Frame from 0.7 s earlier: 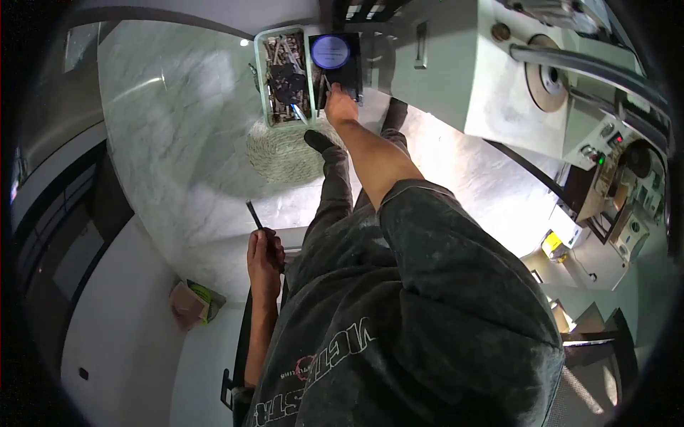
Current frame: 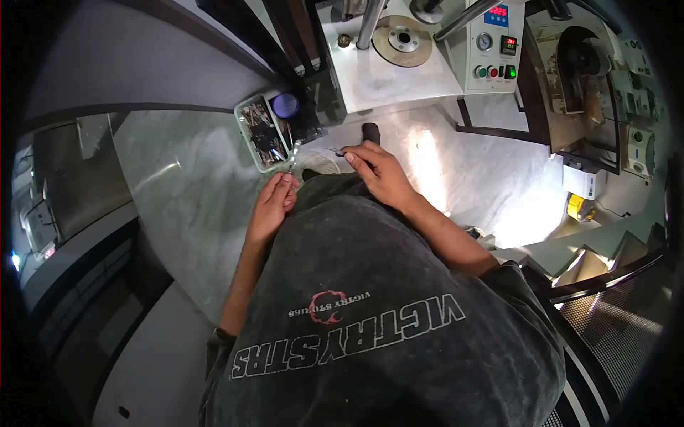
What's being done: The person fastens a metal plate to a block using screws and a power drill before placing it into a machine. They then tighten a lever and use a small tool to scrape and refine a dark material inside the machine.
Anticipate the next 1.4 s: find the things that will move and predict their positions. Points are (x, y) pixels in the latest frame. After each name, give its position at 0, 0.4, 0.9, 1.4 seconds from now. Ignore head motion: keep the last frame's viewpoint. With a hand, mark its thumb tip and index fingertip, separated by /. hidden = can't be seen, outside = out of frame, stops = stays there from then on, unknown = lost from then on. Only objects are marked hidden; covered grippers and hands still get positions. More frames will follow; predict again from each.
flat metal blade with dark handle: (292, 167) (304, 144) (297, 161) (285, 169)
small thin metal tool: (335, 152) (328, 130) (306, 152) (297, 150)
left hand: (286, 174)/(295, 184) (301, 157)/(308, 169) (295, 174)/(303, 181) (284, 182)/(291, 190)
right hand: (349, 156)/(346, 152) (344, 137)/(342, 131) (317, 151)/(316, 146) (306, 151)/(313, 150)

